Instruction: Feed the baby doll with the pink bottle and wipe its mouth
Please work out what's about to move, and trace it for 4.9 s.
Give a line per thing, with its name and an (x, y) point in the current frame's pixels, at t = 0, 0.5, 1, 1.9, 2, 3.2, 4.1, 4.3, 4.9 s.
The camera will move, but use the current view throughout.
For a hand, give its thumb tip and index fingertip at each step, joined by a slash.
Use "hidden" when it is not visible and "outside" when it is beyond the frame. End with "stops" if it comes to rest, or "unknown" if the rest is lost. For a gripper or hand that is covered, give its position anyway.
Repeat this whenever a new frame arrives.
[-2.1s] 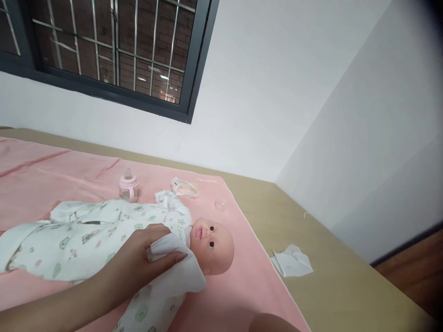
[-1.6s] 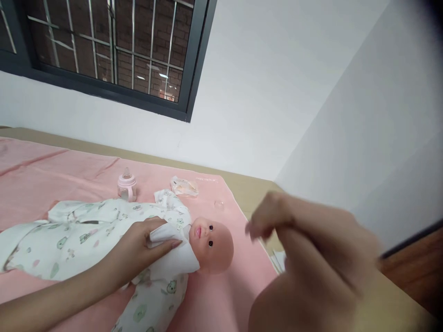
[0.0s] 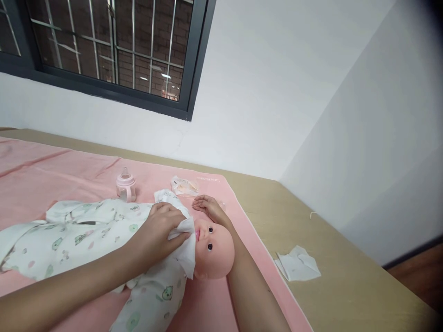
white tissue: (184, 243) (185, 239) (186, 233) (189, 245) (189, 245) (182, 252) (183, 243) (185, 242) (189, 237)
left hand: (186, 230)/(182, 238) (182, 227)/(191, 229) (181, 225)/(193, 227) (182, 237)/(196, 245) (181, 237)/(196, 246) (175, 244)/(181, 258) (169, 234)/(181, 243) (171, 230)/(180, 242) (171, 225)/(181, 235)

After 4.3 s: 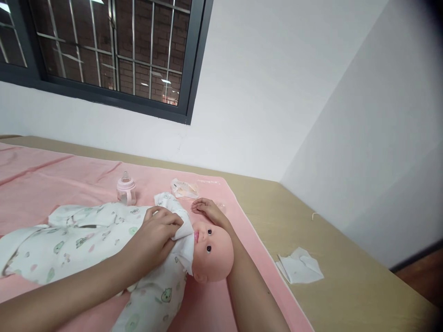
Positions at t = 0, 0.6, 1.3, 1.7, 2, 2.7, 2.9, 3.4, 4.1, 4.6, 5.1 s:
white tissue: (183, 243) (187, 239) (190, 241) (191, 239) (190, 241) (185, 253) (186, 249) (186, 242) (189, 229) (190, 240) (190, 236)
left hand: (170, 232)/(179, 244) (169, 227)/(180, 237) (174, 234)/(183, 248) (178, 227)/(181, 241) (185, 227)/(187, 242) (184, 241)/(180, 250) (184, 238)/(178, 245) (183, 233)/(179, 240) (184, 224)/(184, 233) (187, 236)/(183, 249) (185, 227)/(187, 239)

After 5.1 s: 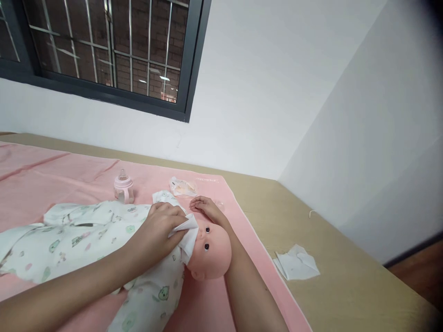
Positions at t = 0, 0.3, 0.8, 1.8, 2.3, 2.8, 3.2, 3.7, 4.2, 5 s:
white tissue: (188, 234) (175, 210) (164, 205) (210, 188) (206, 192) (207, 193) (211, 189) (185, 173) (187, 185) (187, 185)
left hand: (183, 226)/(185, 237) (175, 214)/(183, 219) (167, 207)/(179, 207) (120, 157)/(120, 155) (110, 167)/(105, 164) (120, 178)/(114, 172) (121, 185)/(120, 169) (120, 187)/(124, 172) (121, 189)/(128, 175) (123, 194)/(128, 179)
right hand: (194, 206)/(193, 203) (198, 187)/(196, 183) (172, 208)/(170, 198) (214, 178)/(217, 168) (213, 188)/(212, 171) (215, 186)/(210, 176) (214, 185)/(208, 179) (193, 175)/(192, 167) (197, 188)/(195, 180) (220, 203)/(219, 193)

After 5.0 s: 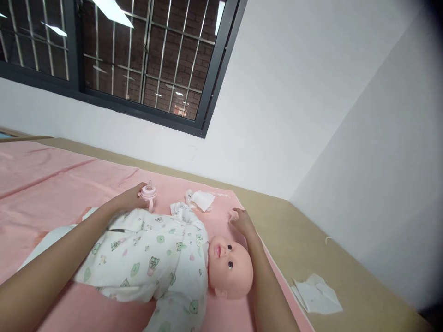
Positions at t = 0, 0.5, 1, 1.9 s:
pink baby bottle: (147, 196) (149, 196) (156, 197) (180, 202)
clear bottle cap: (234, 217) (237, 211) (231, 191) (208, 194)
right hand: (234, 221)/(233, 210) (232, 210)/(235, 205) (229, 191)/(228, 181) (205, 199)/(207, 183)

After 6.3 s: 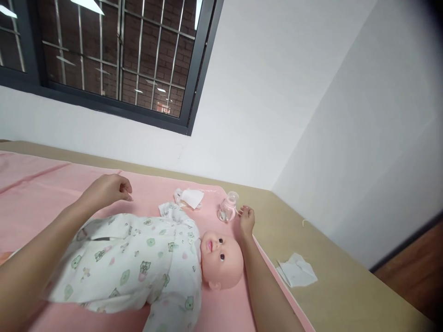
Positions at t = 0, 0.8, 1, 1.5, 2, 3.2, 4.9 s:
pink baby bottle: (227, 208) (226, 210) (220, 203) (182, 209) (176, 211) (170, 211) (132, 199)
clear bottle cap: (233, 197) (233, 199) (233, 193) (204, 198) (197, 204) (192, 203) (228, 212)
left hand: (131, 195)/(128, 196) (139, 197)/(139, 201) (147, 197)/(145, 199) (181, 222)/(188, 194) (169, 218)/(185, 198) (161, 216)/(179, 198) (128, 205)/(130, 186)
right hand: (246, 204)/(243, 204) (229, 200)/(234, 193) (228, 194)/(233, 187) (192, 208)/(198, 186) (188, 211)/(191, 191) (191, 206)/(194, 188) (224, 208)/(227, 204)

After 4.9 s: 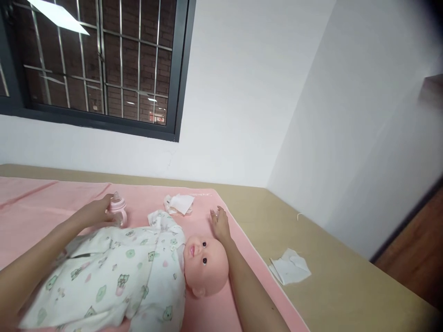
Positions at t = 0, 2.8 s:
pink baby bottle: (118, 210) (110, 205)
left hand: (113, 217)/(115, 198) (174, 182)/(178, 188)

